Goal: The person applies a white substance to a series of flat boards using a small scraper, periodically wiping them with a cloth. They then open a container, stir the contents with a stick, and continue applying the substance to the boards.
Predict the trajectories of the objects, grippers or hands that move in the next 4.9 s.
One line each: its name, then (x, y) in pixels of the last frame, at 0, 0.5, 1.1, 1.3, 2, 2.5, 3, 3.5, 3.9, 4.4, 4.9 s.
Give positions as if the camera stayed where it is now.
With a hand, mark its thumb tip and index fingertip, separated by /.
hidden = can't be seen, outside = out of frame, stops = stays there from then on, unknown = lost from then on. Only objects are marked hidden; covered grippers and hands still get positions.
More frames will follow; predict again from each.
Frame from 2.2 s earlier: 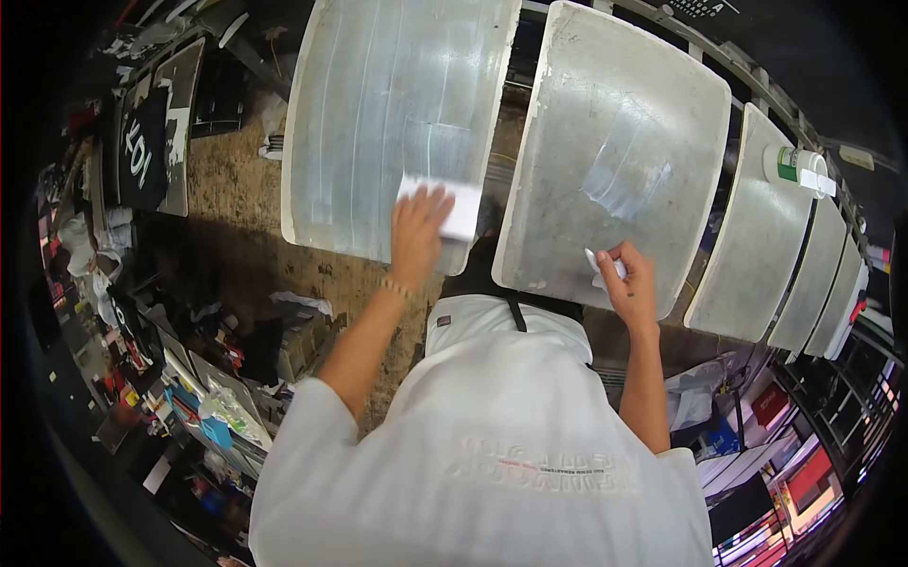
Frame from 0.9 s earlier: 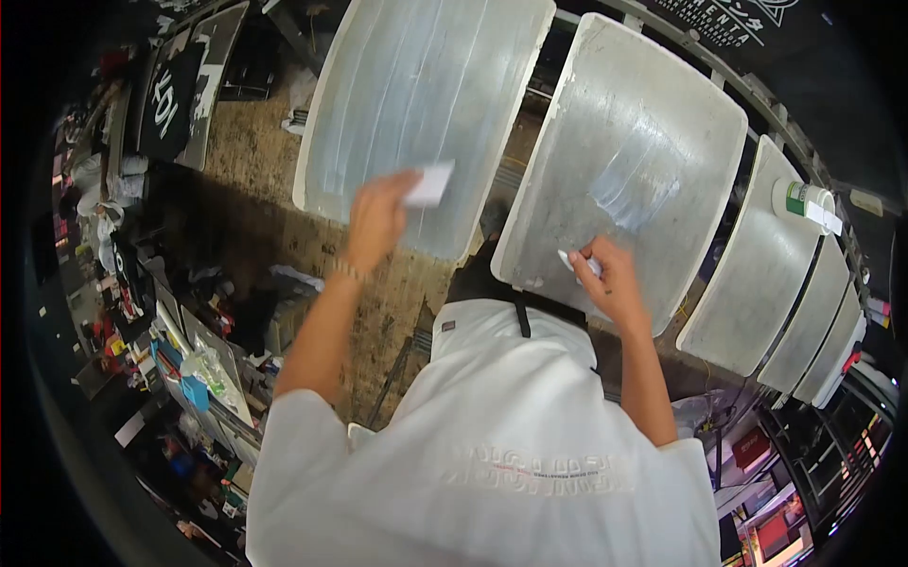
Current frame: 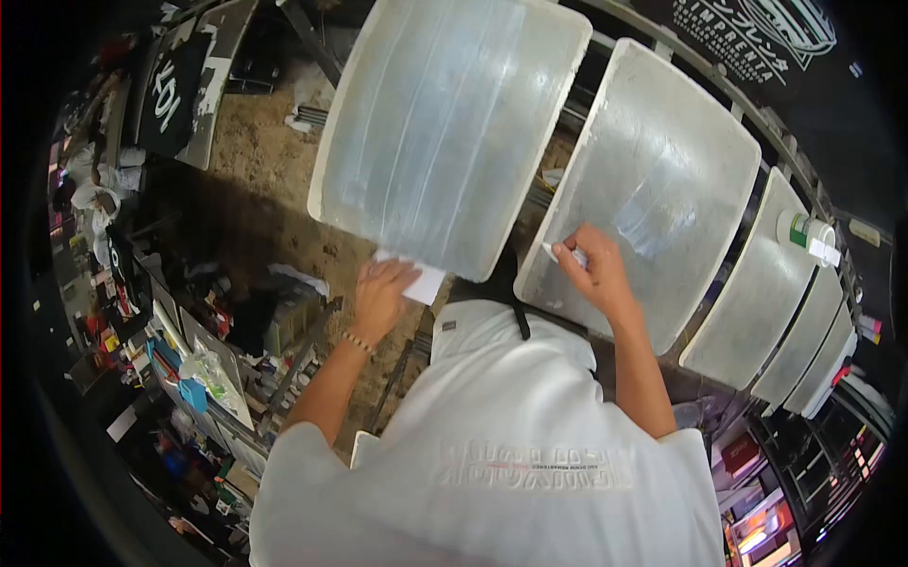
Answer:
white rectangular scraper card: (411, 278) outside (363, 259) (384, 117) (422, 10) (381, 131) (348, 236) (400, 59) (403, 73) (354, 238) (482, 10)
small crumpled white cloth: (569, 257) (574, 264) (536, 231) (539, 238) (555, 232) (538, 226) (517, 223) (526, 229) (533, 233) (522, 232) (555, 190)
left hand: (394, 277)/(416, 258) outside (347, 263)/(366, 243) (350, 128)/(378, 102) (390, 14)/outside (362, 143)/(382, 123) (340, 253)/(355, 229) (371, 62)/(393, 45) (376, 75)/(399, 59) (329, 245)/(351, 222) (457, 12)/(473, 6)
right hand: (558, 248)/(569, 252) (564, 254)/(574, 262) (524, 222)/(539, 228) (526, 228)/(541, 233) (542, 218)/(554, 226) (525, 213)/(541, 222) (502, 212)/(520, 218) (513, 218)/(529, 224) (521, 221)/(537, 229) (509, 220)/(525, 225) (539, 184)/(554, 188)

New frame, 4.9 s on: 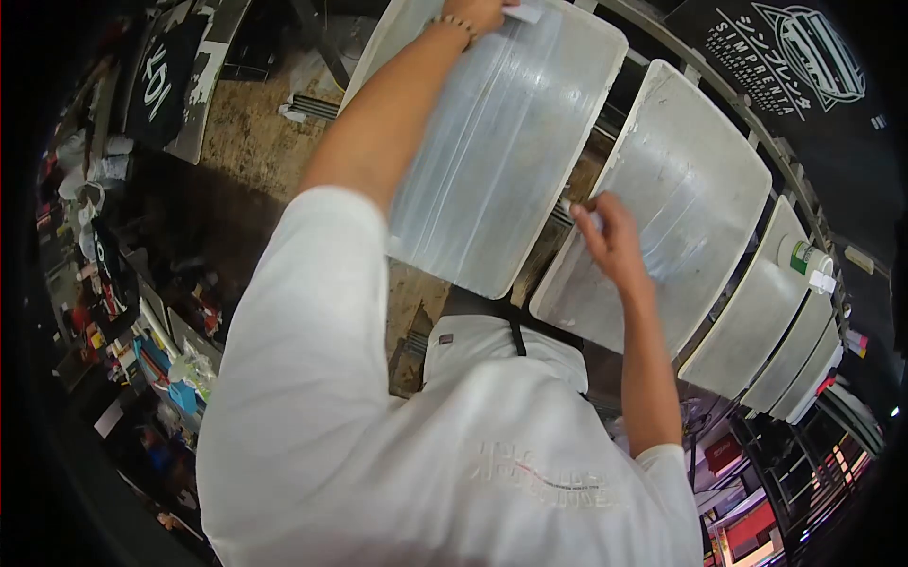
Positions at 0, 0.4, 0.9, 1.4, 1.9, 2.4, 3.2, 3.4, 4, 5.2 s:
white rectangular scraper card: (516, 11) (401, 245) (473, 128) (592, 34) (490, 257) (489, 91) (374, 255) (378, 296) (431, 331) (734, 331)
small crumpled white cloth: (587, 217) (580, 177) (594, 208) (617, 290) (611, 295) (615, 295) (579, 245) (583, 255) (640, 318) hidden
left hand: (490, 10)/(507, 6) (382, 260)/(407, 235) (427, 133)/(464, 112) (566, 22)/(592, 20) (471, 267)/(495, 248) (451, 89)/(479, 72) (351, 267)/(375, 244) (357, 304)/(379, 287) (420, 338)/(437, 323) (821, 304)/(833, 303)
right hand: (573, 210)/(585, 213) (566, 173)/(577, 170) (583, 204)/(590, 199) (611, 278)/(616, 273) (605, 286)/(609, 280) (607, 291)/(612, 286) (568, 237)/(575, 233) (572, 248)/(579, 244) (639, 305)/(641, 303) (794, 272)/(816, 263)

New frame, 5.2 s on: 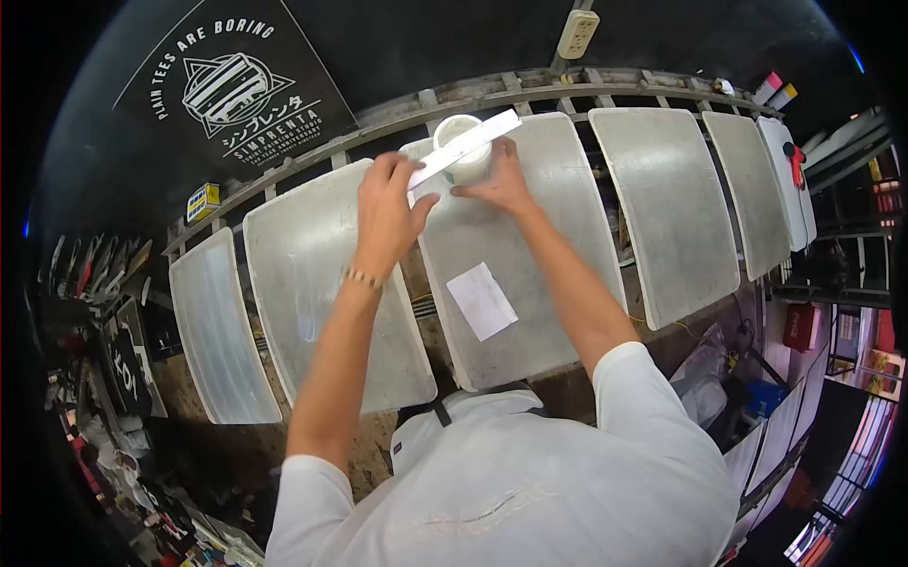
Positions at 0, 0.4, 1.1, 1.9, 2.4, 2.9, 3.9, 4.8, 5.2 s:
small crumpled white cloth: hidden (520, 176) (466, 188) (360, 239) (362, 255) (391, 272) (462, 313) (627, 267) (650, 231)
white plastic jar with green label: (463, 150) (463, 149) (380, 224) (303, 269) (297, 256) (353, 319) (386, 286) (546, 265) (576, 242)
flat white stirring stick: (464, 147) (409, 148) (328, 256) (287, 312) (258, 281) (271, 261) (268, 282) (489, 294) (534, 278)
left hand: (426, 183)/(420, 163) (383, 192)/(373, 189) (305, 287)/(305, 288) (265, 340)/(269, 338) (255, 303)/(258, 305) (270, 286)/(271, 277) (241, 316)/(253, 305) (467, 292)/(480, 300) (522, 271)/(530, 283)
right hand: (454, 183)/(489, 131) (451, 181)/(474, 137) (410, 231)/(382, 185) (329, 275)/(299, 237) (316, 278)/(309, 233) (356, 348)/(365, 297) (401, 312)/(402, 261) (556, 275)/(569, 230) (589, 254)/(591, 208)

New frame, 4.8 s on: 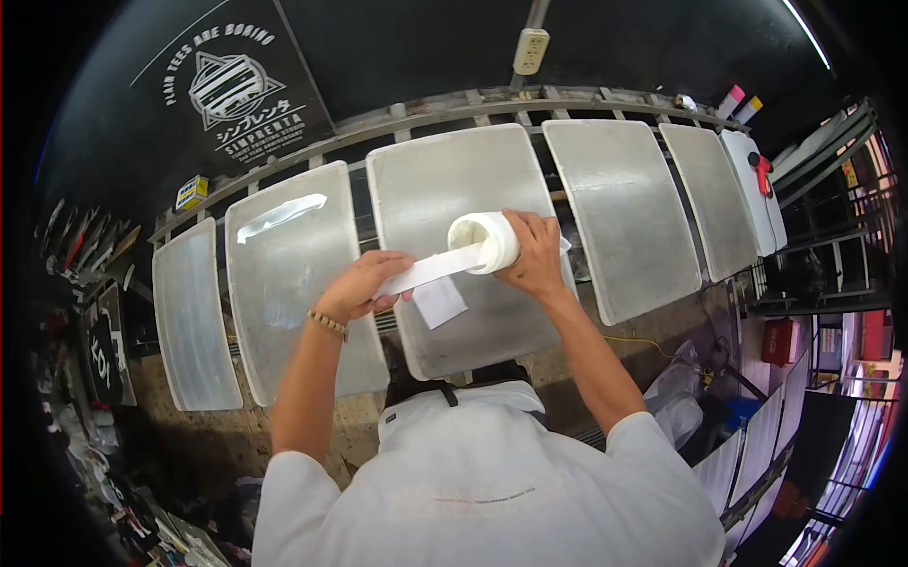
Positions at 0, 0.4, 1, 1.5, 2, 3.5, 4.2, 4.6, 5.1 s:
small crumpled white cloth: (565, 245) (590, 216) (562, 205) hidden hidden hidden hidden (628, 197) (566, 281)
white plastic jar with green label: (485, 242) (519, 224) (490, 183) (558, 239) (623, 279) (640, 221) (630, 145) (630, 153) (623, 156)
flat white stirring stick: (431, 268) (477, 257) (393, 218) (451, 186) (471, 191) (502, 179) (649, 140) (642, 144) (642, 144)
left hand: (408, 258)/(421, 269) (461, 246)/(471, 259) (374, 226)/(386, 226) (454, 210)/(450, 201) (451, 214)/(451, 200) (498, 186)/(489, 183) (651, 156)/(635, 139) (449, 290)/(429, 289) (439, 295)/(411, 304)
right hand: (498, 256)/(505, 210) (532, 240)/(530, 195) (503, 212)/(509, 171) (540, 271)/(570, 231) (606, 307)/(630, 266) (616, 244)/(643, 221) (608, 162)/(633, 145) (613, 172)/(636, 158) (554, 262)/(555, 254)

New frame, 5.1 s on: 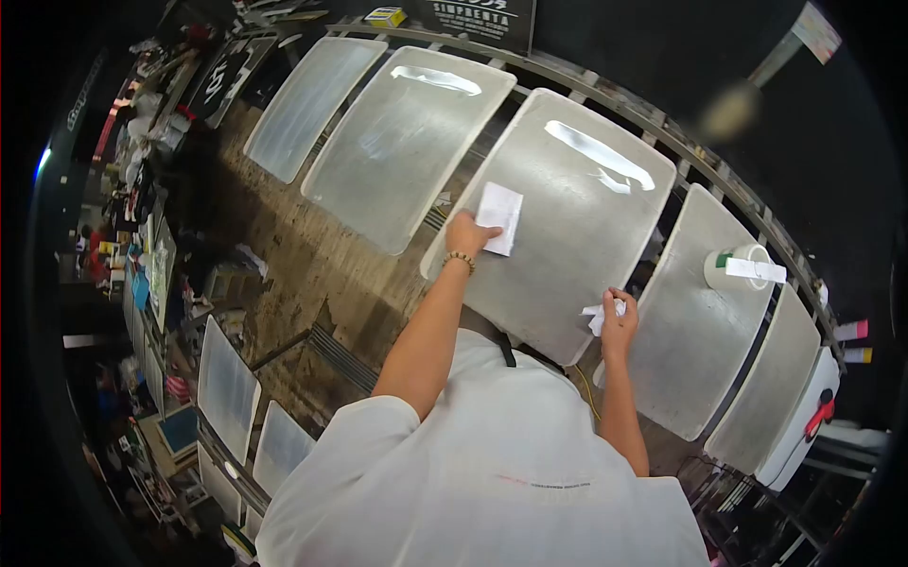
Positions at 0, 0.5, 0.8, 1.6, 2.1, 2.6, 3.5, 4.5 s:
white rectangular scraper card: (497, 218) (405, 154) (387, 138) (423, 62) (380, 92) (375, 112) (436, 95) (424, 120)
small crumpled white cloth: (600, 315) (532, 296) (478, 265) (457, 307) (448, 296) (435, 313) (459, 321) (528, 194)
left hand: (497, 229)/(472, 218) (400, 160)/(403, 158) (378, 143)/(378, 141) (413, 58)/(422, 56) (365, 89)/(378, 83) (361, 115)/(374, 108) (423, 90)/(443, 84) (403, 119)/(423, 111)
right hand: (604, 290)/(612, 287) (539, 258)/(539, 272) (473, 246)/(485, 245) (457, 300)/(469, 295) (449, 290)/(461, 283) (438, 306)/(448, 300) (464, 313)/(471, 306) (504, 176)/(514, 181)

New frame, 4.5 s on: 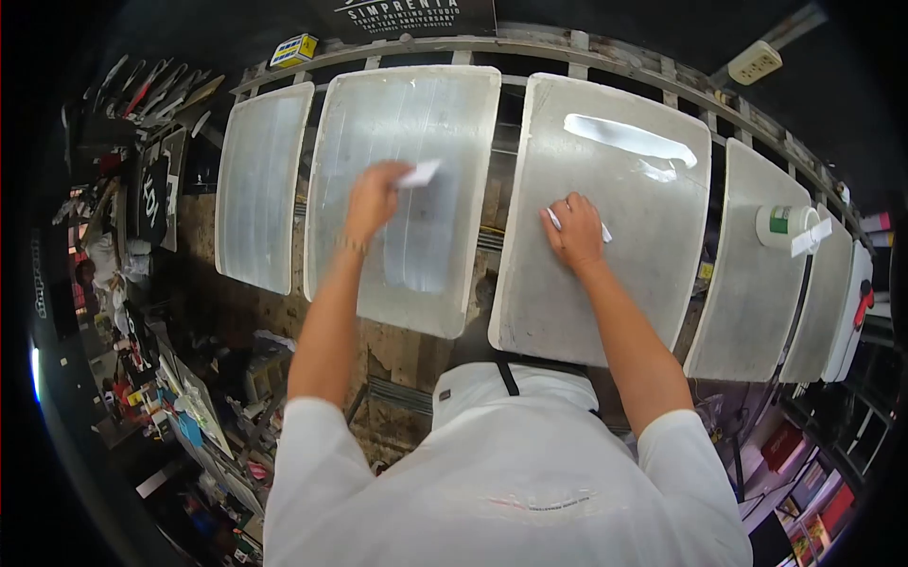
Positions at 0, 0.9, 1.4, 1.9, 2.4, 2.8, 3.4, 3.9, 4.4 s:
white rectangular scraper card: (416, 174) (386, 331) (468, 83) (440, 227) (411, 274) (440, 81) (382, 320) (391, 77) (355, 305)
left hand: (387, 183)/(408, 164) (367, 333)/(385, 316) (448, 88)/(465, 76) (419, 241)/(442, 219) (384, 288)/(404, 268) (413, 86)/(433, 76) (358, 325)/(378, 309) (368, 82)/(388, 73) (341, 320)/(357, 300)

